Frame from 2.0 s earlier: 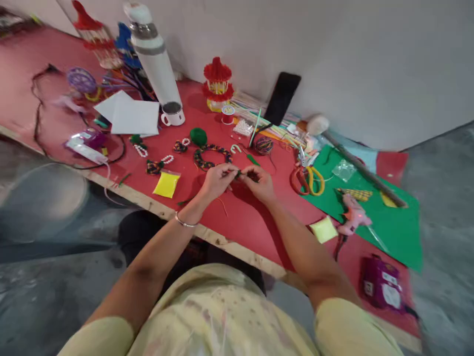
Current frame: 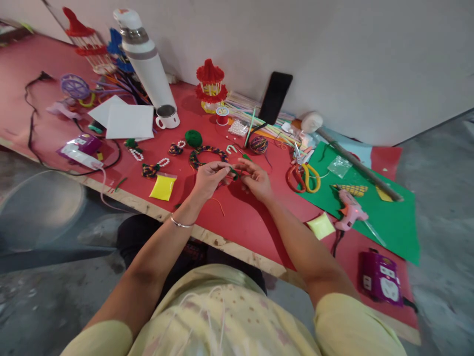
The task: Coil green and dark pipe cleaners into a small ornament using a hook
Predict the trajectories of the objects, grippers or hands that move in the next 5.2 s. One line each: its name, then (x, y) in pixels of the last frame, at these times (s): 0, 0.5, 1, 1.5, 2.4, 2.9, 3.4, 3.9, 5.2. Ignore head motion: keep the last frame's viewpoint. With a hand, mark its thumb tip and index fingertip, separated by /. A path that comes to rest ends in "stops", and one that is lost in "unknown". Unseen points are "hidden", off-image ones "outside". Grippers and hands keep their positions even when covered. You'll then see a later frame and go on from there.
small green yarn bundle with dark tail: (233, 172) (234, 170) (234, 173) (233, 172) (237, 174) (239, 172) (238, 172) (239, 172) (246, 168)
left hand: (231, 168)/(231, 168) (228, 168)/(225, 168) (234, 175)/(233, 175) (237, 171)/(230, 172) (234, 175)/(234, 182) (239, 172)/(236, 181) (237, 174)/(235, 180) (238, 174)/(236, 180) (240, 176)/(241, 182)
right hand: (239, 175)/(237, 161) (235, 173)/(232, 169) (235, 172)/(234, 172) (240, 168)/(238, 168) (238, 167)/(240, 178) (241, 166)/(246, 181) (233, 171)/(236, 180) (241, 166)/(239, 173) (240, 166)/(241, 172)

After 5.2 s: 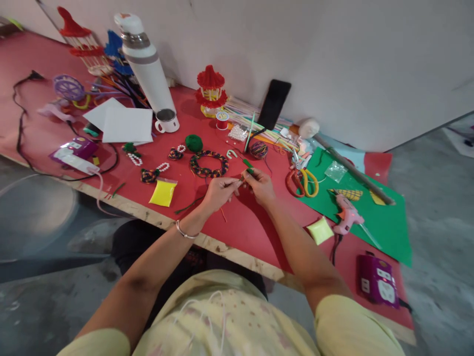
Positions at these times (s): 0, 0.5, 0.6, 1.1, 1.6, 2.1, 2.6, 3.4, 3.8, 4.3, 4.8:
small green yarn bundle with dark tail: (248, 173) (242, 175) (243, 173) (237, 176) (231, 172) (235, 177) (236, 173) (222, 166) stops
left hand: (242, 181)/(243, 188) (230, 175)/(226, 180) (230, 174)/(228, 176) (235, 181)/(231, 189) (237, 176)/(231, 179) (237, 180)/(233, 185) (236, 174)/(234, 177) (229, 166)/(224, 169) (228, 168)/(225, 166) (231, 172)/(225, 170) (229, 172)/(222, 171)
right hand: (242, 171)/(242, 177) (239, 176)/(241, 177) (240, 175)/(241, 176) (236, 176)/(235, 178) (234, 185)/(230, 172) (236, 175)/(236, 178) (244, 170)/(237, 172) (229, 183)/(227, 184) (236, 178)/(233, 180) (244, 172)/(241, 175) (250, 169)/(247, 167)

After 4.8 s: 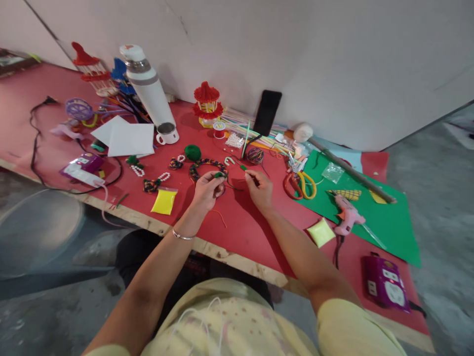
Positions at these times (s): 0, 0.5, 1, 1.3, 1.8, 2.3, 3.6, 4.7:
small green yarn bundle with dark tail: (219, 175) (228, 182) (232, 182) (231, 181) (234, 186) (228, 184) (217, 179) (227, 184)
left hand: (226, 179)/(220, 177) (235, 185)/(230, 179) (230, 178)/(225, 179) (231, 179)/(227, 184) (237, 182)/(231, 182) (237, 185)/(230, 184) (228, 176)/(220, 185) (230, 179)/(227, 185)
right hand: (247, 174)/(243, 173) (232, 183)/(231, 176) (236, 179)/(234, 181) (230, 185)/(230, 188) (230, 187)/(232, 194) (231, 188)/(233, 193) (228, 192)/(231, 197) (229, 188)/(228, 186)

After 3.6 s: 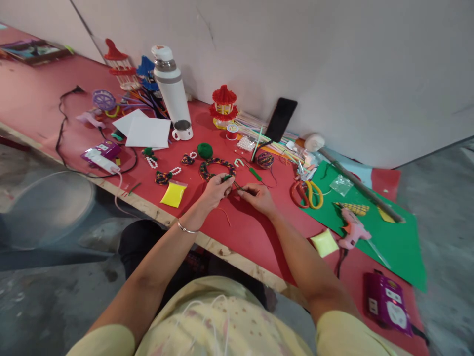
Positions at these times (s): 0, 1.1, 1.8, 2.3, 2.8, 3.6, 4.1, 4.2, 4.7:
small green yarn bundle with dark tail: (227, 178) (233, 185) (230, 178) (235, 186) stops
left hand: (238, 176)/(229, 184) (239, 179)/(235, 185) (234, 175)/(231, 180) (238, 180)/(236, 182) (240, 181)/(239, 182) (242, 191)/(237, 184) (239, 190)/(236, 186) (238, 189)/(235, 186) (217, 171)/(218, 170)
right hand: (236, 192)/(239, 197) (237, 188)/(236, 186) (235, 192)/(235, 190) (249, 185)/(246, 192) (238, 186)/(238, 178) (243, 177)/(241, 187) (238, 180)/(237, 183) (238, 180)/(237, 181) (270, 172)/(267, 168)

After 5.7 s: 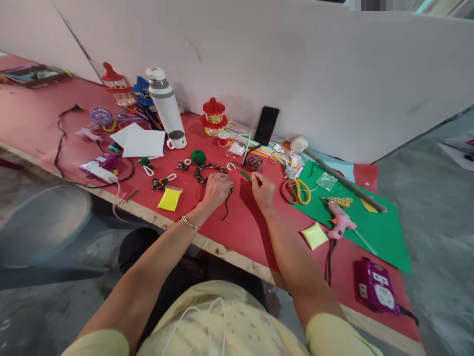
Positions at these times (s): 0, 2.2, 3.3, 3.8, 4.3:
green yarn ball: (198, 157) hidden (197, 168) (198, 162) (200, 157)
right hand: (253, 176)/(250, 173) (221, 177)/(225, 163) unknown

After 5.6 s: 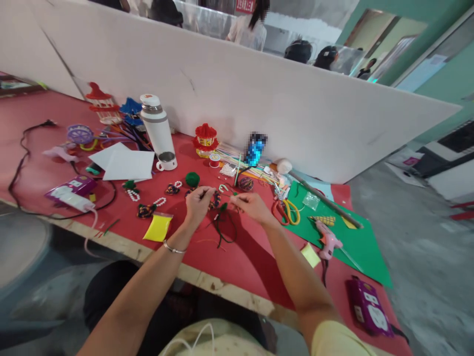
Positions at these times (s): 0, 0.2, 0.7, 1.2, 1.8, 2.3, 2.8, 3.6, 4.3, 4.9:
small green yarn bundle with dark tail: (224, 208) (224, 208) hidden hidden (224, 188) (217, 176) stops
left hand: (215, 190)/(216, 194) (224, 197)/(221, 202) (232, 208)/(228, 212) (234, 215)/(232, 213) (224, 185)/(224, 186) (212, 177)/(213, 176) (220, 184)/(219, 185) (230, 208)/(227, 211) (230, 212)/(226, 222) (225, 213)/(226, 219)
right hand: (228, 199)/(229, 206) (248, 188)/(245, 196) (261, 184)/(257, 191) (234, 213)/(233, 219) (226, 222)/(227, 228) (226, 223)/(225, 228) (226, 221)/(225, 226) (227, 216)/(226, 219) unknown

